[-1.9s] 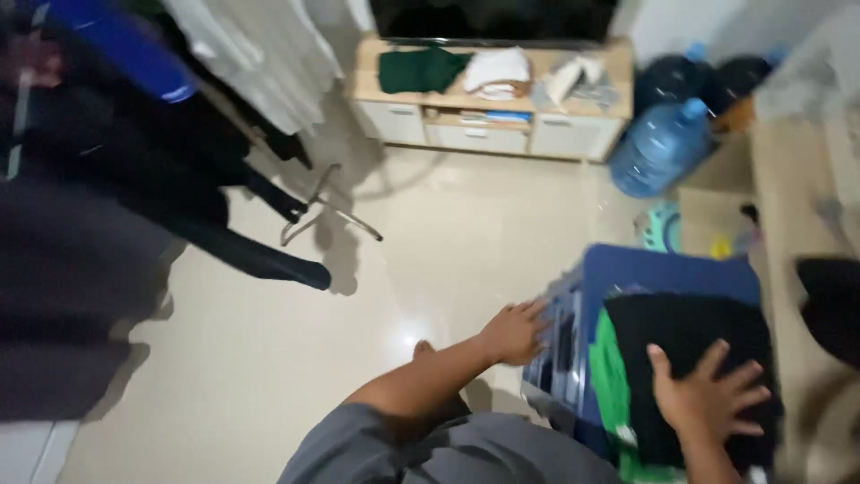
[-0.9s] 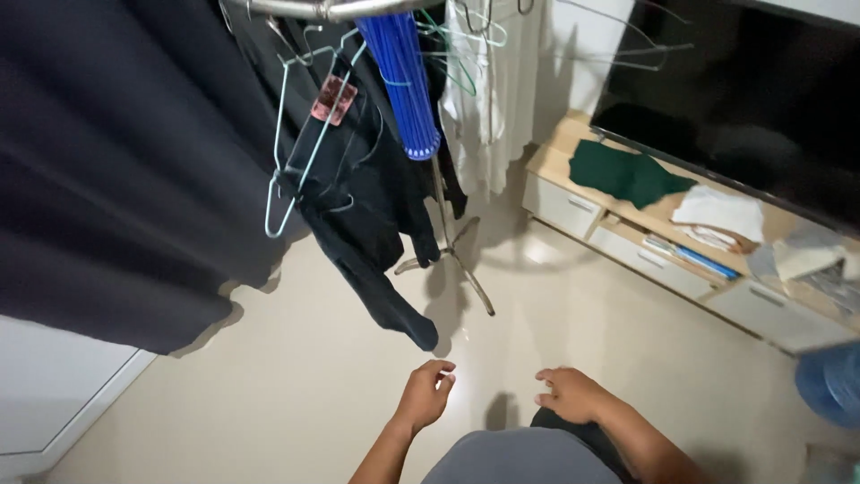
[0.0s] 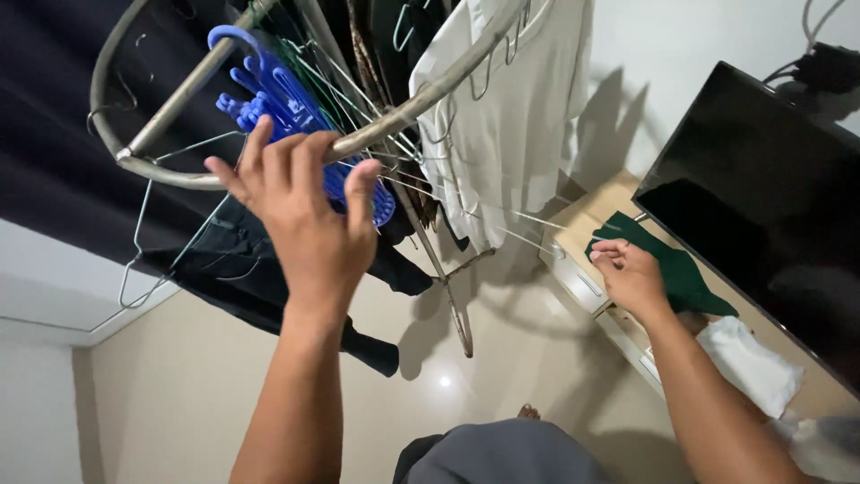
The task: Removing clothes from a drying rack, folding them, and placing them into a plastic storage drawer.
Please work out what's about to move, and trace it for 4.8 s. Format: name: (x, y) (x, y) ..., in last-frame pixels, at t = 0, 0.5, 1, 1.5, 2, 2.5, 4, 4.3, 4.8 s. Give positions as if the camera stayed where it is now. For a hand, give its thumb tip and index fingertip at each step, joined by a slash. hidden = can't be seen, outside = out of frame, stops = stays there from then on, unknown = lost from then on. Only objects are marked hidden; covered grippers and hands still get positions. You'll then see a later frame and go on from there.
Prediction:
white T-shirt: (490, 141) (490, 141) (490, 141) (516, 252) (571, 291) (550, 334) (375, 386) (347, 389) (393, 398)
round metal drying rack: (370, 161) (388, 162) (371, 168) (352, 135) (356, 155) stops
gray wire hanger: hidden (548, 60) (548, 60) (502, 178) (562, 222) (623, 387) (342, 348) (340, 322) (403, 321)
left hand: (374, 157)/(342, 144) (238, 158)/(250, 185) (153, 154)/(174, 166) (121, 101)/(140, 118) (76, 96)/(67, 64) (393, 332)/(400, 334) (315, 375)/(300, 380) (308, 375)/(293, 380) (303, 411)/(304, 402)
right hand: (597, 256)/(592, 254) (589, 176)/(590, 157) (555, 118)/(567, 70) (505, 162)/(503, 165) (557, 229)/(549, 227) (601, 388)/(592, 382) (294, 236)/(294, 282) (302, 199)/(289, 257) (386, 396)/(409, 359)

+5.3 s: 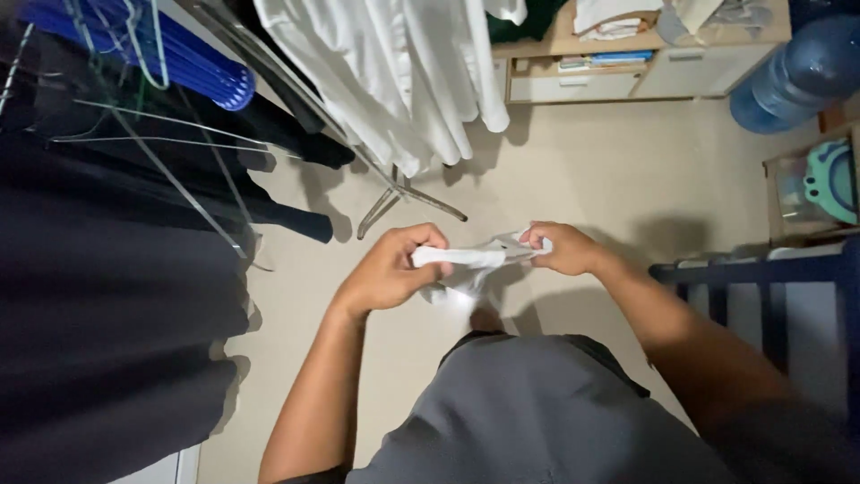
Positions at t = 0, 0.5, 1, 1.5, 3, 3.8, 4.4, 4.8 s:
white T-shirt: (477, 266) (555, 277) (581, 275) (596, 200) outside outside outside outside
left hand: (448, 271)/(450, 264) (478, 278)/(475, 271) (473, 272)/(477, 261) (475, 307)/(465, 304) outside outside outside outside
right hand: (533, 263)/(539, 249) (626, 242)/(619, 244) (670, 245)/(673, 237) (709, 291)/(712, 293) outside outside outside outside/(778, 473)

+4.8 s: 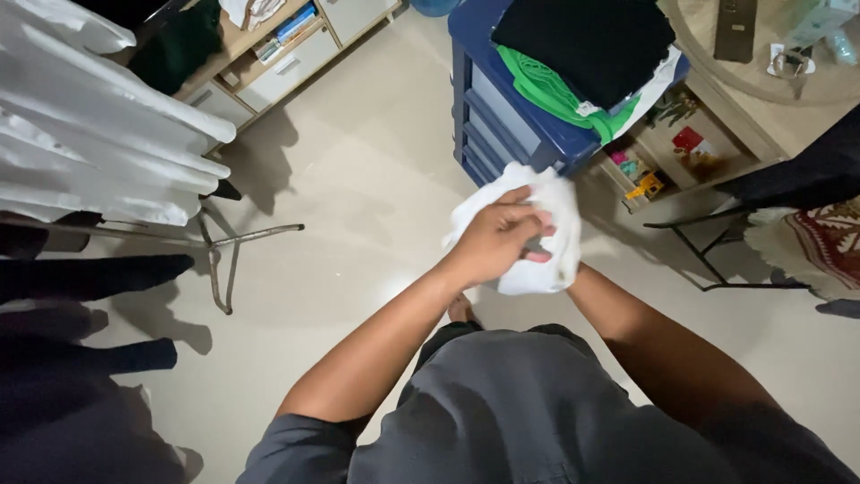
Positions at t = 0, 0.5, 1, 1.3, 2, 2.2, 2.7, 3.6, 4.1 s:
white T-shirt: (537, 235) (524, 253) (502, 232) (537, 222) (527, 210) (516, 202) (493, 240) (484, 258) (497, 217)
left hand: (545, 216)/(553, 211) (461, 253)/(463, 261) (467, 214)/(468, 230) (505, 205)/(494, 216) (526, 200)/(506, 195) (506, 199)/(490, 182) (442, 264)/(415, 260) (430, 275)/(426, 269) (404, 213)/(445, 209)
right hand: (537, 201)/(538, 207) (559, 201)/(518, 218) (542, 218)/(531, 215) (573, 194)/(568, 195) (599, 194)/(580, 187) (589, 184)/(571, 170) (545, 201)/(527, 184) (545, 218)/(546, 230) (585, 138)/(531, 175)

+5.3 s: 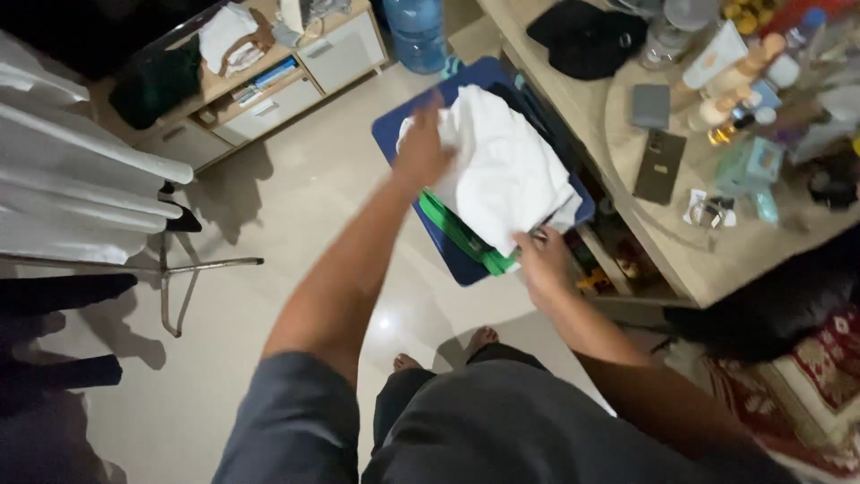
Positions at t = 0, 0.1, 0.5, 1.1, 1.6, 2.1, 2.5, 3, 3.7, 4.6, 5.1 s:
white collared button-up shirt: (74, 175) (74, 175) (74, 175) (74, 175) (74, 175) (24, 178) (109, 146) (231, 164) (250, 182) (196, 172) (214, 219)
black wire hanger: hidden hidden hidden outside outside outside outside (36, 131) outside outside outside
left hand: (454, 145)/(435, 95) (452, 187)/(442, 146) (329, 302)/(328, 288) (183, 310)/(186, 304) (72, 249)/(65, 244) outside outside (16, 234)/(14, 225) (16, 244)/(37, 247) outside (11, 234)/(39, 227)
right hand: (521, 229)/(533, 224) (529, 232)/(556, 218) (433, 193)/(456, 148) (219, 223)/(210, 200) outside outside outside (14, 108)/(36, 123) outside outside (49, 174)/(51, 169)

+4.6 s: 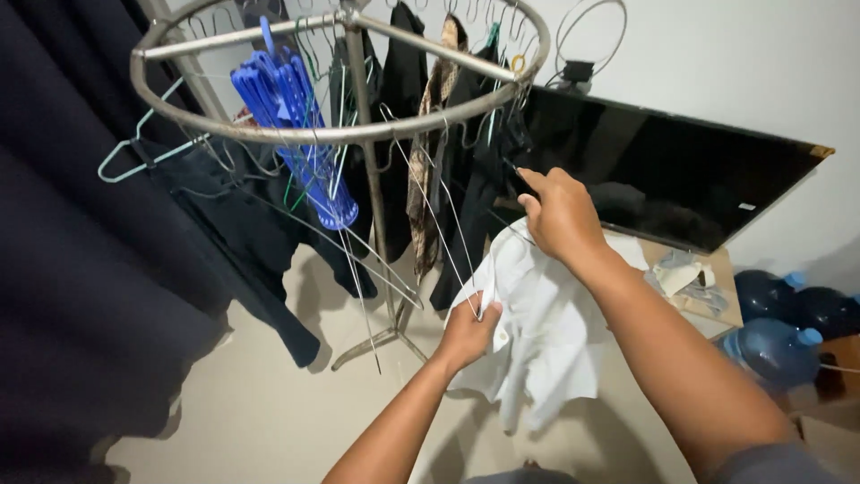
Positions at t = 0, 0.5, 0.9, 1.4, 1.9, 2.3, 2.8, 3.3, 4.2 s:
white collared button-up shirt: (537, 323) (510, 342) (528, 402) outside outside outside outside outside outside
left hand: (497, 301)/(502, 304) (494, 315)/(492, 314) (543, 372)/(545, 383) (590, 458)/(590, 471) outside/(536, 471) outside outside outside outside
right hand: (526, 198)/(523, 179) (548, 300)/(555, 301) (553, 420)/(551, 383) (574, 475)/(557, 449) (606, 483)/outside outside outside outside outside

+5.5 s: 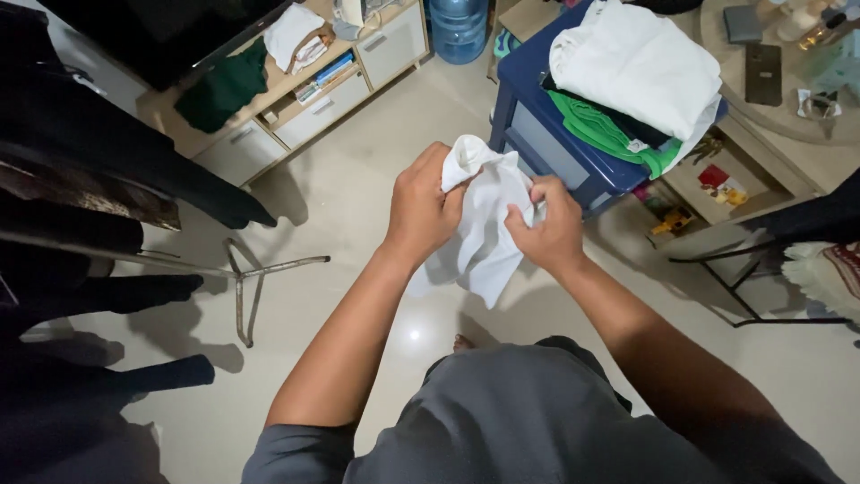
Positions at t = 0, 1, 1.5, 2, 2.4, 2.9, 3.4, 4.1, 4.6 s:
white collared button-up shirt: (484, 215) (536, 211) (588, 280) (496, 255) (519, 268) (499, 284) (479, 342) (480, 276) (536, 249)
left hand: (465, 173)/(462, 180) (503, 267)/(500, 254) (506, 232)/(496, 228) (435, 206)/(444, 202) (449, 270)/(457, 283) (451, 284)/(459, 287) (437, 366)/(418, 326) (420, 303)/(448, 306) (485, 242)/(486, 227)
right hand: (511, 207)/(535, 202) (588, 166)/(574, 176) (610, 228)/(563, 222) (614, 248)/(544, 240) (568, 210)/(540, 214) (546, 283)/(550, 278) (563, 359)/(531, 337) (579, 219)/(522, 255) (604, 225)/(596, 219)

